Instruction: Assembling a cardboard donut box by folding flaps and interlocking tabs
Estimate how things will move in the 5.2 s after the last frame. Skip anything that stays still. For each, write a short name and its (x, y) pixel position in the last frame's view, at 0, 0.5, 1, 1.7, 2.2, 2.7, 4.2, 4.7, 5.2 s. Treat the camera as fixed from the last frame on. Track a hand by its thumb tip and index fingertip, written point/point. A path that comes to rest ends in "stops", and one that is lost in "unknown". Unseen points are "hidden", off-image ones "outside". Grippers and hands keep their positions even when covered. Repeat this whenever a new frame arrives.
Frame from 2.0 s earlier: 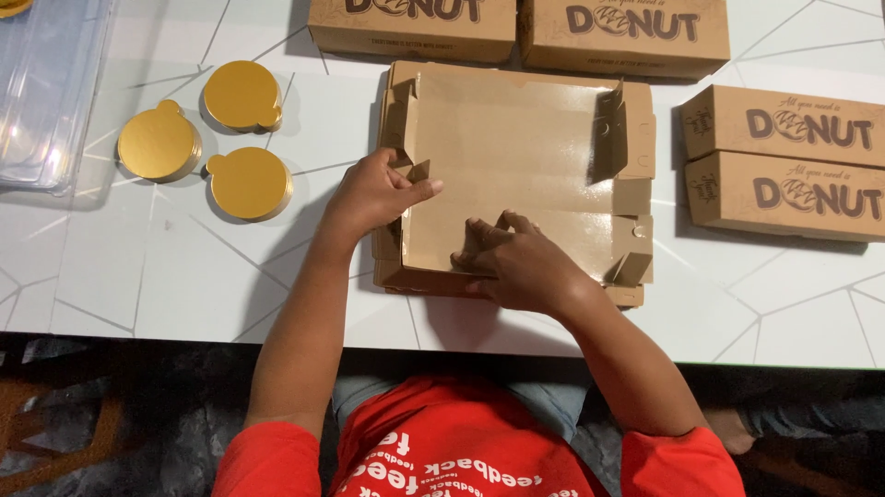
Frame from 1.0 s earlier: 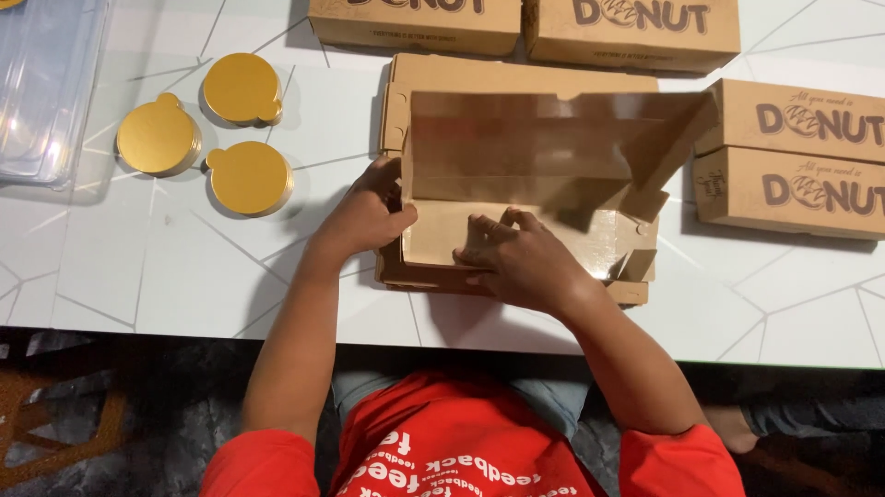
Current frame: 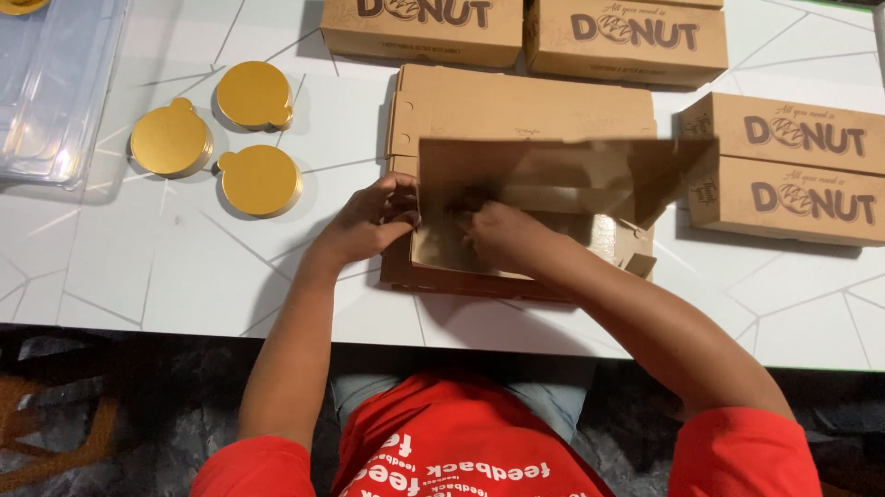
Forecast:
brown cardboard donut box: (536, 204) (535, 204) (533, 213) (532, 210) (532, 216) (532, 214) (530, 222) (531, 212) (527, 230)
left hand: (415, 221)/(423, 190) (414, 197)/(420, 192) (413, 203)/(409, 190) (412, 204)/(401, 183) (411, 203)/(400, 188) (415, 207)/(398, 189) (410, 206)/(407, 176) (421, 216)/(411, 219) (410, 230)/(399, 239)
right hand: (456, 237)/(458, 221) (413, 212)/(424, 213) (422, 214)/(419, 213) (426, 217)/(425, 210) (429, 216)/(433, 220) (425, 220)/(426, 207) (435, 235)/(436, 217) (514, 285)/(515, 265) (516, 283)/(516, 268)

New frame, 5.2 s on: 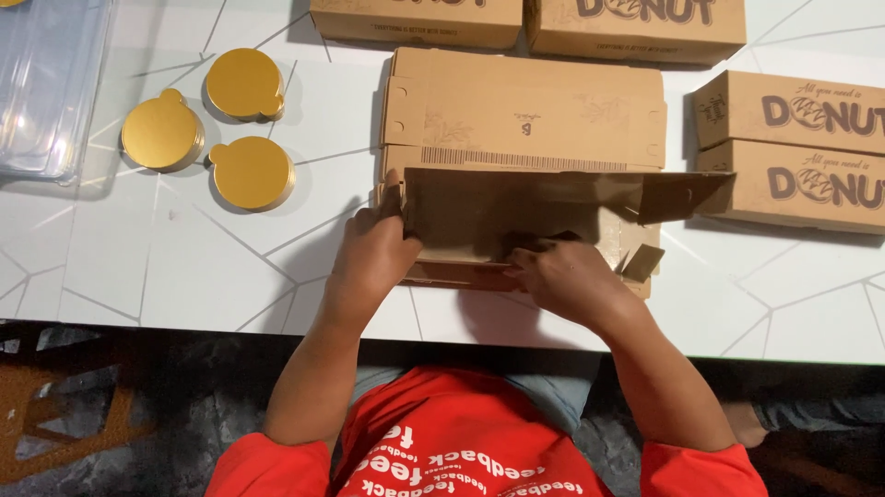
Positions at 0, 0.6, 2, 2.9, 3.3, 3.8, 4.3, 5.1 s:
brown cardboard donut box: (528, 224) (521, 223) (523, 225) (525, 223) (513, 212) (514, 218) stops
left hand: (406, 226)/(395, 235) (392, 221)/(388, 194) (394, 224)/(386, 202) (394, 222)/(390, 200) (380, 215)/(374, 200) (382, 211)/(376, 205) (394, 233)/(384, 224) (453, 281)/(416, 262)
right hand: (517, 279)/(518, 262) (502, 269)/(498, 266) (516, 273)/(515, 259) (561, 279)/(565, 277) (597, 274)/(595, 270) (559, 270)/(556, 273) (602, 268)/(598, 270) (603, 269)/(602, 273)

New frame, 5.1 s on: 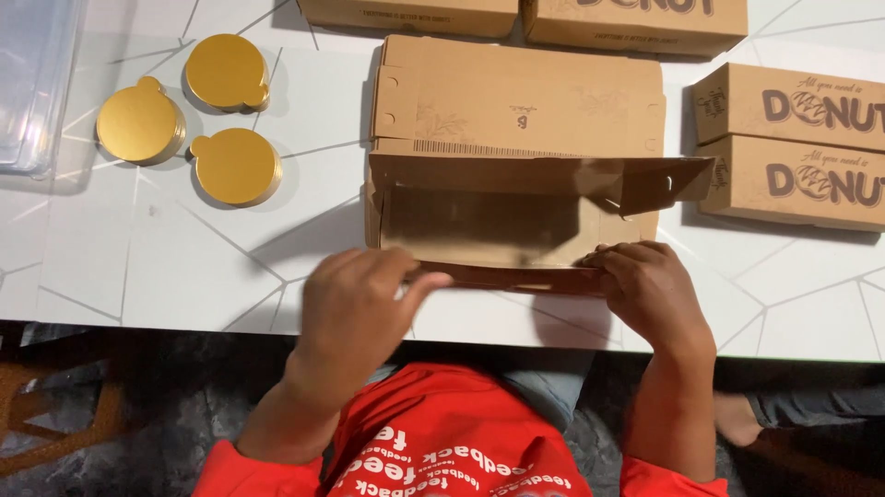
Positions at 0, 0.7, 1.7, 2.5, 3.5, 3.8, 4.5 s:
left hand: (446, 280)/(408, 260) (478, 268)/(486, 274) (544, 286)/(527, 253) (567, 281)/(588, 241) (552, 276)/(607, 240) (546, 276)/(605, 238) (584, 275)/(609, 231)
right hand: (599, 266)/(598, 269) (636, 268)/(629, 244) (609, 277)/(618, 256) (620, 229)/(624, 231) (620, 264)/(659, 234) (616, 271)/(646, 246) (628, 242)/(642, 220)

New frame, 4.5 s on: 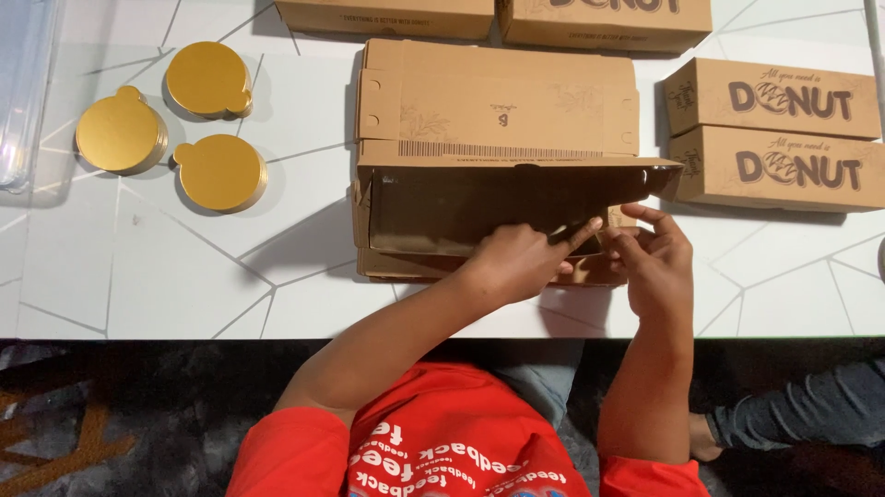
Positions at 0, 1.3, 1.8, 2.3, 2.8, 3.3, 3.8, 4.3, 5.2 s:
brown cardboard donut box: (495, 217) (497, 223) (496, 219) (495, 222) (499, 210) (497, 207) (498, 213) (497, 212) (503, 177)
left hand: (571, 266)/(593, 222) (522, 274)/(525, 273) (534, 266)/(538, 247) (417, 263)/(325, 207) (440, 245)/(372, 190) (437, 241)/(372, 186) (425, 261)/(328, 199) (530, 252)/(533, 236) (590, 214)/(568, 210)
right hand: (612, 233)/(625, 211) (602, 229)/(609, 224) (599, 240)/(605, 234) (588, 230)/(601, 215) (566, 259)/(599, 200) (571, 258)/(602, 200) (592, 229)/(609, 203) (623, 222)/(629, 190) (644, 147)/(621, 164)

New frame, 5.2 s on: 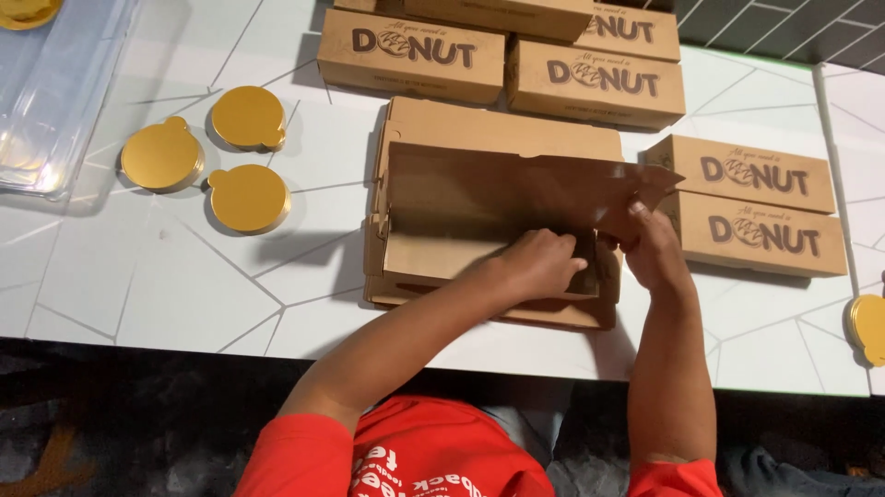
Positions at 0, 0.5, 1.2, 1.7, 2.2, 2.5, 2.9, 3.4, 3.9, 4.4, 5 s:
brown cardboard donut box: (503, 224) (501, 254) (502, 254) (498, 250) (499, 247) (501, 254) (503, 250) (505, 251) (503, 251) (503, 248) (508, 235)
left hand: (580, 262)/(561, 258) (595, 254)/(571, 247) (605, 262)/(600, 255) (596, 267)/(602, 263) (589, 268)/(586, 271) (533, 266)/(530, 272) (585, 262)/(576, 274) (600, 257)/(591, 277) (610, 269)/(591, 277) (592, 292)/(575, 296) (578, 283)/(572, 286)
right hand: (629, 207)/(609, 220) (602, 256)/(591, 245) (604, 250)/(590, 250) (602, 244)/(592, 243) (606, 239)/(598, 236) (604, 237)/(604, 242) (613, 245)/(606, 252) (613, 239)/(608, 255) (605, 242)/(601, 252) (608, 250)/(603, 253) (615, 267)/(606, 270)

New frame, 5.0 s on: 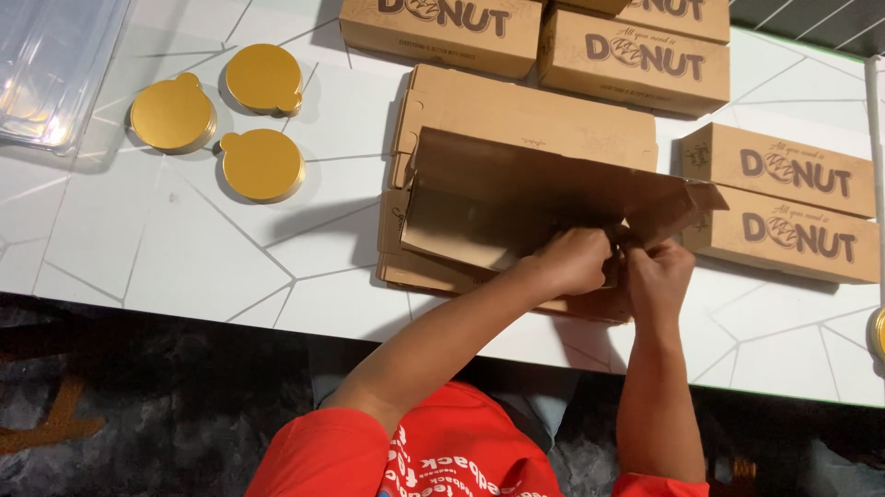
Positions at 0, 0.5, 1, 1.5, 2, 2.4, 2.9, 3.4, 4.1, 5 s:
brown cardboard donut box: (526, 218) (519, 245) (522, 250) (524, 252) (525, 248) (523, 246) (523, 252) (524, 250) (526, 251) (519, 251)
left hand: (597, 272)/(589, 275) (558, 283)/(553, 284) (423, 230)/(401, 191) (412, 224)/(406, 213) (429, 243)/(421, 151) (436, 252)/(433, 183) (437, 274)/(429, 193) (435, 278)/(430, 191) (436, 284)/(447, 208) (460, 240)/(458, 222)
right hand: (635, 257)/(625, 260) (633, 249)/(620, 251) (632, 253)/(629, 268) (629, 247)/(628, 264) (604, 289)/(645, 198) (589, 282)/(629, 200) (583, 292)/(622, 204) (580, 291)/(615, 206) (646, 298)/(622, 228) (549, 267)/(552, 229)

